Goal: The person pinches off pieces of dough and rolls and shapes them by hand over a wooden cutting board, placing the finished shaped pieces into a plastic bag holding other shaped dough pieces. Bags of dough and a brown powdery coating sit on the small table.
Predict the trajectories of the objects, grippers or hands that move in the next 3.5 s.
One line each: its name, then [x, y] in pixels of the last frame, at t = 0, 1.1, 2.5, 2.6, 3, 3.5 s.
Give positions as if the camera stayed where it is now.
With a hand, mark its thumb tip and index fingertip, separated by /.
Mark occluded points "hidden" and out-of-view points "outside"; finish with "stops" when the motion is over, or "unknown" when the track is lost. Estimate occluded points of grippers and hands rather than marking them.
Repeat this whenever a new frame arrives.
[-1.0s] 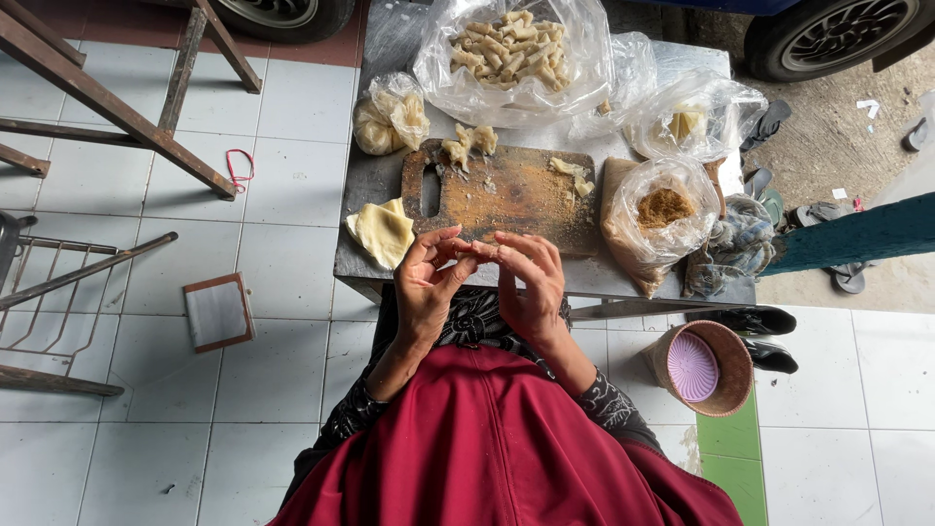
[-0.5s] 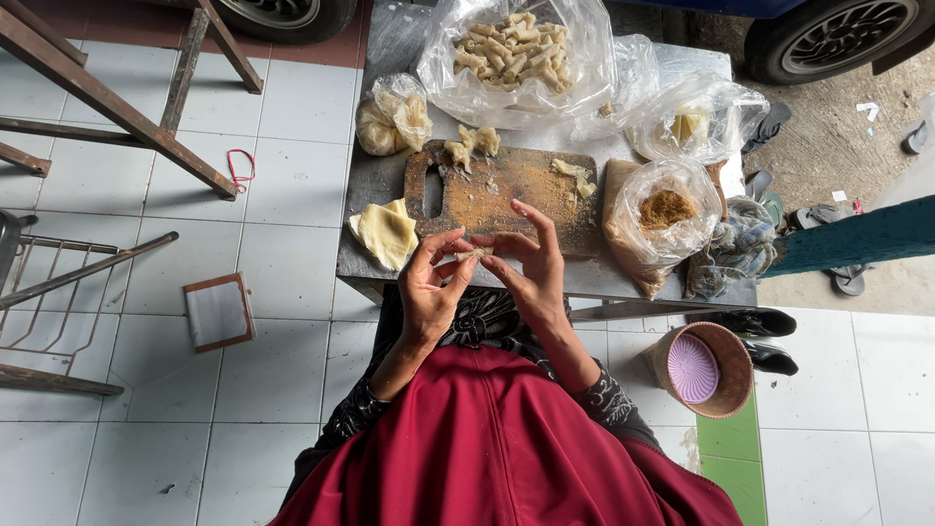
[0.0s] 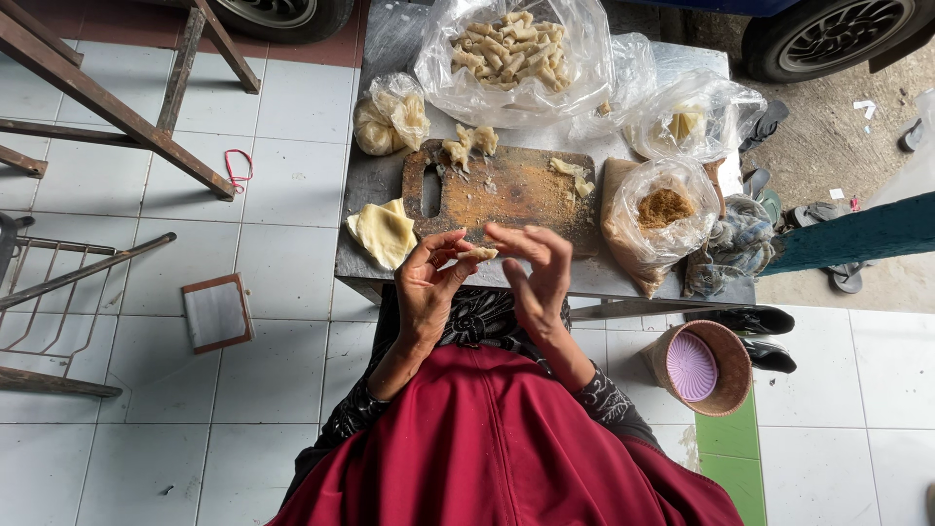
small rolled dough piece: [478, 253] [477, 257] [460, 248] [466, 250] [467, 242] outside
left hand: [473, 262]/[462, 232] [462, 253]/[456, 227] [459, 256]/[443, 222] [464, 259]/[447, 223] [472, 252]/[455, 216] [274, 174]/[246, 153]
right hand: [501, 258]/[533, 228] [485, 262]/[524, 206] [510, 260]/[488, 244] [497, 269]/[503, 235] [483, 238]/[490, 199] outside

